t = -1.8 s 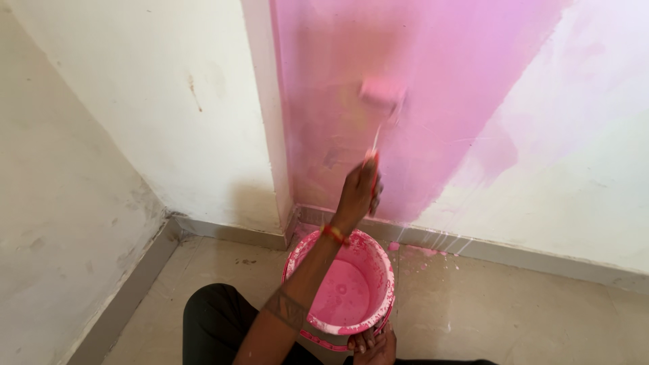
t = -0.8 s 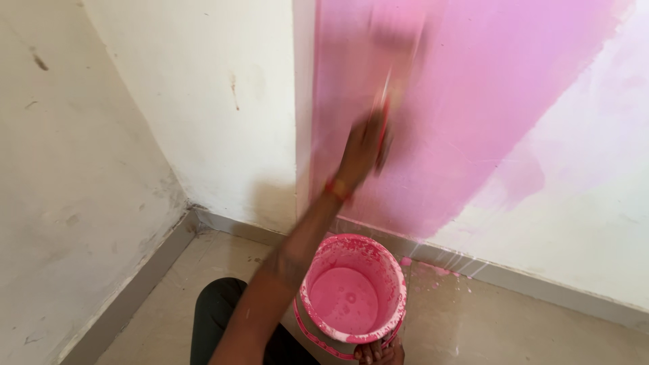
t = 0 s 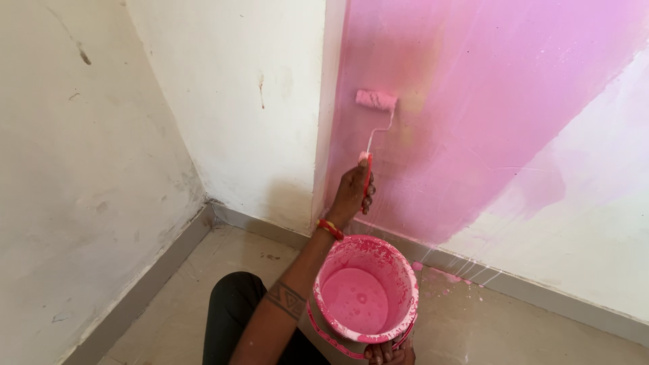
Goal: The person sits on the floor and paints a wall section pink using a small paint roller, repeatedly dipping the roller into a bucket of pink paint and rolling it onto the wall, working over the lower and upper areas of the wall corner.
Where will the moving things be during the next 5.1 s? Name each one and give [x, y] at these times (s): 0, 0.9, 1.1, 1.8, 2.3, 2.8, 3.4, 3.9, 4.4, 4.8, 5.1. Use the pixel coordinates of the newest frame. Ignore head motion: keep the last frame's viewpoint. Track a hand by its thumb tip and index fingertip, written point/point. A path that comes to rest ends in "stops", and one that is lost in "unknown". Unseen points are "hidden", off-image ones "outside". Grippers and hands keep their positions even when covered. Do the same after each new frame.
small paint roller with red handle: [371, 139] [367, 132] [377, 70] [359, 157] [402, 51] [367, 157] [403, 73] [405, 96] [393, 146] [411, 107] [425, 75]
left hand: [363, 161]/[368, 186] [362, 153]/[368, 179] [367, 103]/[375, 127] [351, 173]/[358, 194] [397, 23]/[403, 53] [359, 181]/[362, 201] [392, 98]/[394, 122] [392, 128]/[392, 152] [386, 172]/[384, 194] [398, 140]/[396, 162] [422, 80]/[420, 106]
right hand: [413, 327]/[389, 310] [410, 331]/[386, 312] [410, 332]/[386, 313] [409, 338]/[388, 324] [410, 343]/[387, 323] [409, 345]/[391, 331] [409, 348]/[389, 333] [408, 346]/[389, 330] [404, 350]/[388, 338] [406, 347]/[388, 336] [404, 352]/[386, 340]

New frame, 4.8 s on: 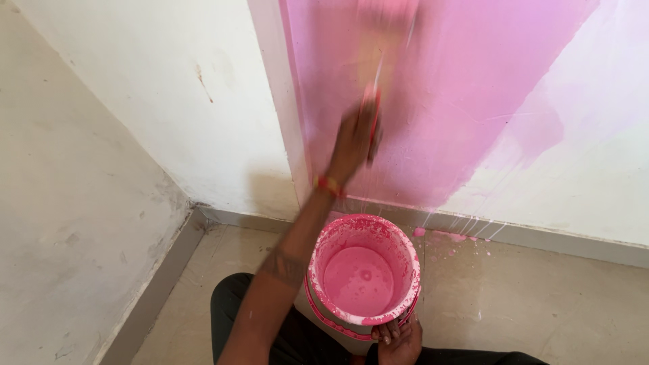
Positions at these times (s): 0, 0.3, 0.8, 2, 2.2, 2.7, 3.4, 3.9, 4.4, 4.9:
small paint roller with red handle: [380, 66] [389, 26] [354, 175] [325, 207] [326, 205] [336, 192] [372, 110] [366, 155] [377, 154] [404, 126]
left hand: [372, 106]/[375, 131] [386, 33]/[390, 63] [349, 196]/[352, 218] [317, 209]/[315, 235] [320, 209]/[319, 232] [330, 199]/[333, 222] [366, 136]/[375, 163] [360, 176]/[370, 199] [372, 173]/[385, 197] [405, 151]/[413, 172]
right hand: [418, 313]/[399, 305] [416, 318]/[398, 309] [416, 314]/[400, 316] [424, 327]/[410, 332] [425, 325]/[412, 333] [423, 325]/[411, 331] [422, 321]/[411, 329] [418, 322]/[406, 328] [463, 321]/[467, 315] [392, 206]/[412, 182]

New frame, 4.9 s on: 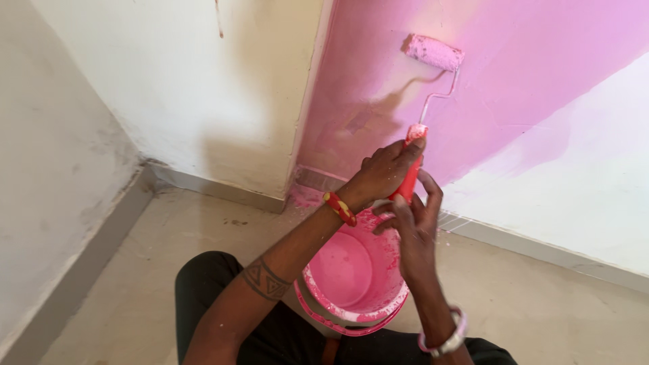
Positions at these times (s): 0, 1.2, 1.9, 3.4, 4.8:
small paint roller with red handle: [424, 114] [475, 140] [490, 149] [452, 138] [448, 181]
left hand: [421, 141]/[415, 163] [310, 193]/[310, 195] [292, 214]/[298, 219] [325, 217]/[326, 222] [318, 218]/[320, 218]
right hand: [401, 199]/[419, 174] [455, 190]/[483, 172] [470, 194]/[496, 172] [528, 154]/[492, 144] [477, 224]/[466, 209]

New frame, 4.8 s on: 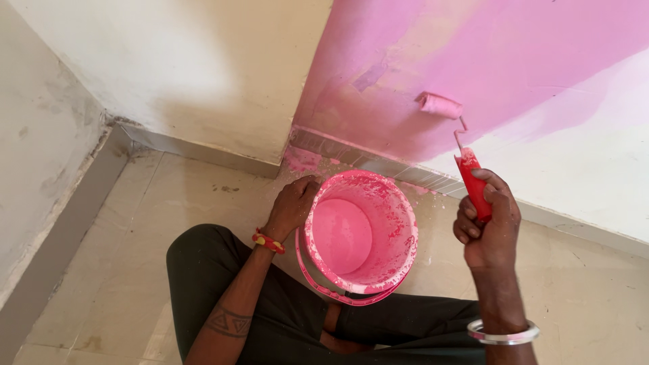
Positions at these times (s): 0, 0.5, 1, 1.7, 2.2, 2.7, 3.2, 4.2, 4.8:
small paint roller with red handle: [459, 145] [399, 169] [403, 165] [380, 155] [368, 153] [360, 151] [358, 140] [341, 126] [340, 119]
right hand: [488, 192]/[476, 176] [429, 170]/[417, 170] [435, 170]/[424, 170] [412, 152]/[400, 153] [397, 149]/[387, 150] [388, 149]/[379, 151] [392, 141]/[381, 143] [376, 124]/[363, 127] [376, 120]/[364, 122]

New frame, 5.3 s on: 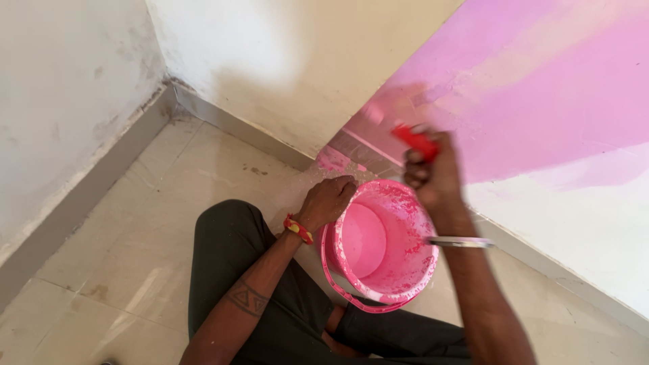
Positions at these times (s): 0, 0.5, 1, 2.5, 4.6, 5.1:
small paint roller with red handle: [394, 128] [400, 126] [488, 102] [479, 183] [466, 164] [462, 175]
left hand: [352, 183]/[350, 190] [351, 183]/[350, 188] [353, 184]/[350, 188] [321, 185]/[321, 188] unknown
right hand: [431, 132]/[419, 130] [434, 138]/[422, 137] [612, 117]/[542, 128] [474, 227]/[470, 216] [428, 210]/[432, 208] [428, 217]/[431, 213]

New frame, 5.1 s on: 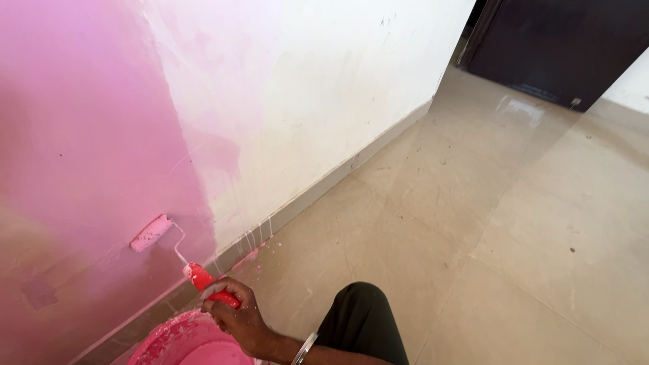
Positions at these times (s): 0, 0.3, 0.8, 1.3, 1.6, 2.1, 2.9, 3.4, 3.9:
small paint roller with red handle: [180, 255] [180, 255] [183, 240] [24, 110] [107, 265] [75, 250] [97, 227] [41, 143] [96, 230]
right hand: [209, 304]/[207, 298] [202, 306]/[199, 292] [213, 283]/[209, 275] [103, 201]/[93, 181] [127, 319]/[116, 307] [96, 297]/[85, 285] [123, 290]/[111, 278] [53, 235]/[39, 219] [125, 289]/[113, 281]

